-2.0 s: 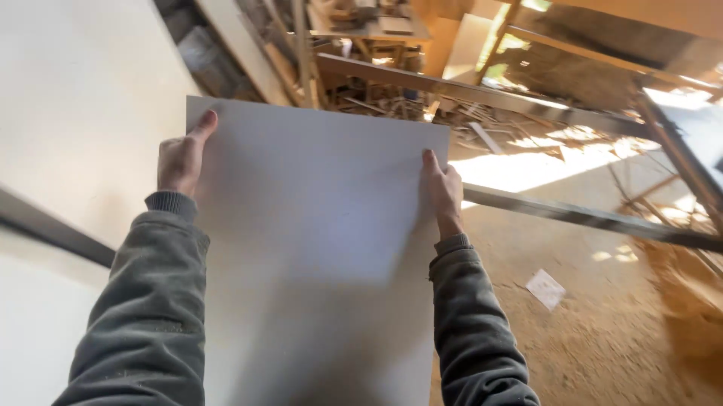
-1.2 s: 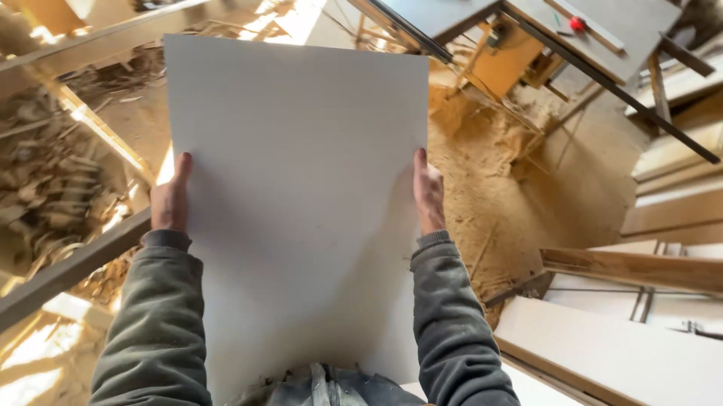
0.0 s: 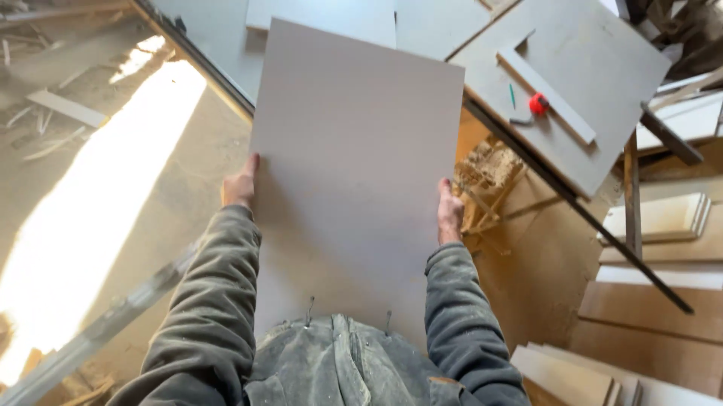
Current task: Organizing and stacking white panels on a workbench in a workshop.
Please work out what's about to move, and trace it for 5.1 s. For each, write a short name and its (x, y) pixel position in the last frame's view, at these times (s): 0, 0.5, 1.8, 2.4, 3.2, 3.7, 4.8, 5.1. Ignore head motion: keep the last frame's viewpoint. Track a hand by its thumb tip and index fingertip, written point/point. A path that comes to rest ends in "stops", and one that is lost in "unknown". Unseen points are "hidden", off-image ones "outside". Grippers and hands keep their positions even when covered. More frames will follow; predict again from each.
white panel (shorter): (350, 192) (360, 116) outside outside (284, 12) stops
left hand: (254, 156)/(248, 178) (284, 97)/(277, 128) (268, 12)/(259, 18) (333, 55)/(314, 44) (323, 274)/(320, 278) outside outside outside
right hand: (445, 179)/(441, 199) (440, 103)/(436, 129) (415, 16)/(409, 29) (386, 40)/(385, 23) (307, 267)/(304, 266) outside outside outside

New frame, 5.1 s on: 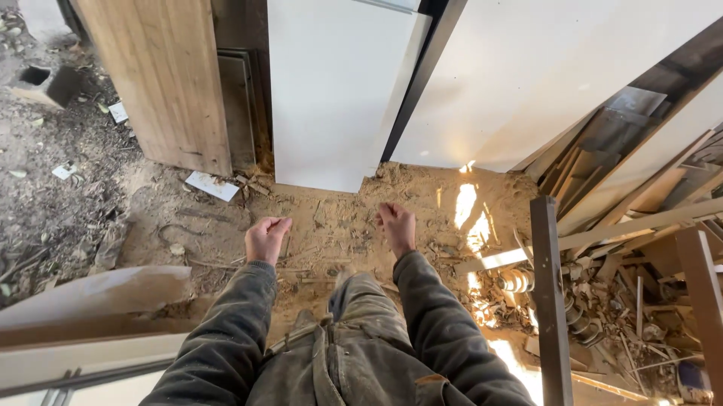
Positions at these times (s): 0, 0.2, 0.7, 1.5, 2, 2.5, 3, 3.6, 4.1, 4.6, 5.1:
long white panel with scuff marks: (337, 99) (337, 99) (347, 27) outside (340, 9) outside (549, 148) (585, 375) outside outside outside
left hand: (287, 220)/(284, 221) (277, 177)/(274, 178) (282, 81)/(280, 87) (282, 7)/outside (281, 76)/(275, 72) (344, 17)/(337, 28) outside/(614, 11) (585, 276)/(543, 265) outside/(565, 396) outside outside
right hand: (381, 204)/(378, 208) (378, 140)/(376, 145) (404, 20)/(413, 28) (414, 19)/(415, 30) (392, 74)/(401, 82) (469, 85)/(473, 104) outside/(706, 280) outside outside outside outside

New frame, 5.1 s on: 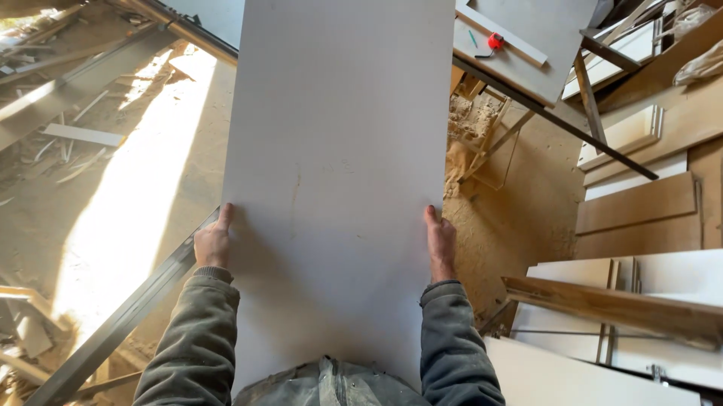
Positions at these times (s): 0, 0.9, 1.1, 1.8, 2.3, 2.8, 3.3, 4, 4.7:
long white panel with scuff marks: (337, 169) (350, 28) (356, 3) outside outside outside outside outside hidden
left hand: (228, 205)/(229, 225) (276, 91)/(276, 118) (284, 72)/(284, 99) (312, 66)/(315, 96) (280, 11)/(275, 33) outside (326, 17)/(311, 11) (343, 148)/(338, 153) outside
right hand: (429, 206)/(428, 218) (406, 72)/(406, 90) (406, 60)/(406, 78) (431, 45)/(429, 66) outside/(399, 21) outside (358, 15)/outside (341, 139)/(331, 139) (257, 400)/(268, 400)

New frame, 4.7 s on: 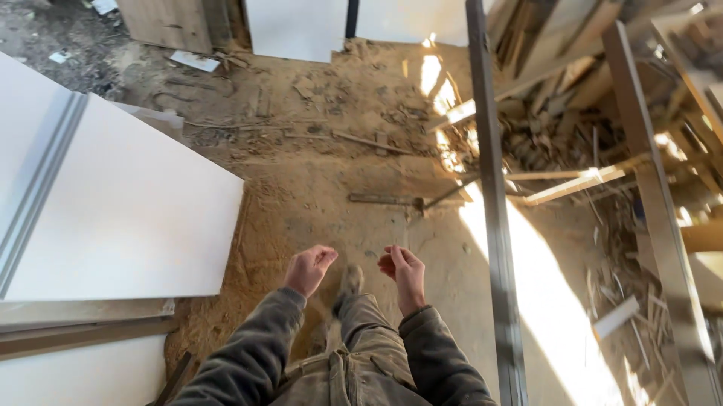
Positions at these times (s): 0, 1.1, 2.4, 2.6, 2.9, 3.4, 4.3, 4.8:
long white panel: (294, 28) (294, 28) outside outside outside outside outside outside
left hand: (335, 253)/(331, 255) outside outside outside outside outside outside outside
right hand: (396, 248)/(385, 251) outside outside outside outside outside outside outside/(444, 32)

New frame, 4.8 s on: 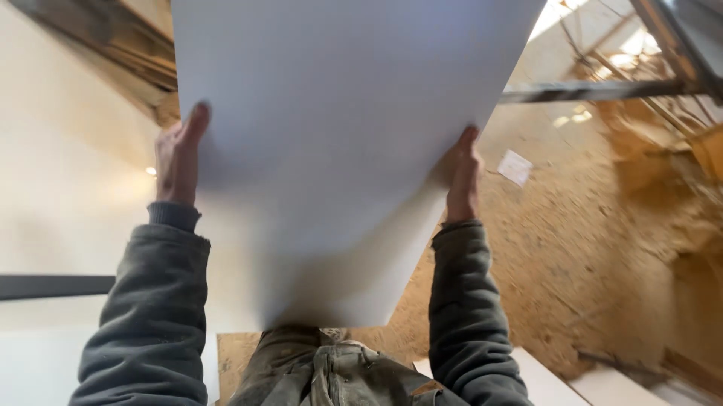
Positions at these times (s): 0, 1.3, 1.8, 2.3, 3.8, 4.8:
long white panel: (333, 141) (696, 63) outside outside outside outside
left hand: (198, 107)/(202, 122) (570, 73)/(549, 82) outside outside/(716, 25) outside outside
right hand: (475, 132)/(464, 125) (722, 162)/(695, 171) outside outside outside outside

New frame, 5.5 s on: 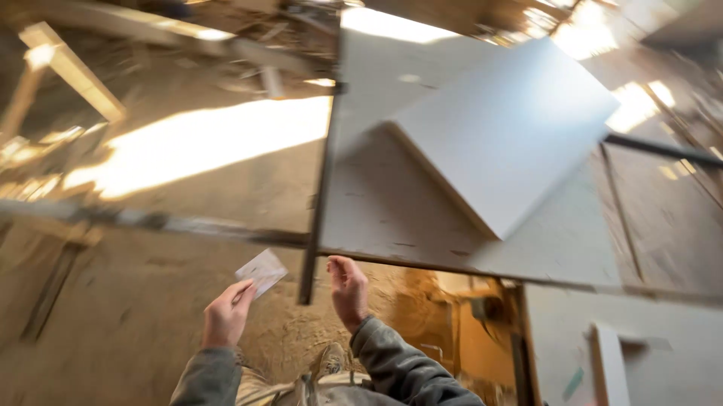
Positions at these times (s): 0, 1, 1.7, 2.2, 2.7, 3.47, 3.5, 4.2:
left hand: (253, 287)/(251, 280) outside outside outside outside unknown
right hand: (331, 264)/(331, 258) outside outside outside outside outside outside outside

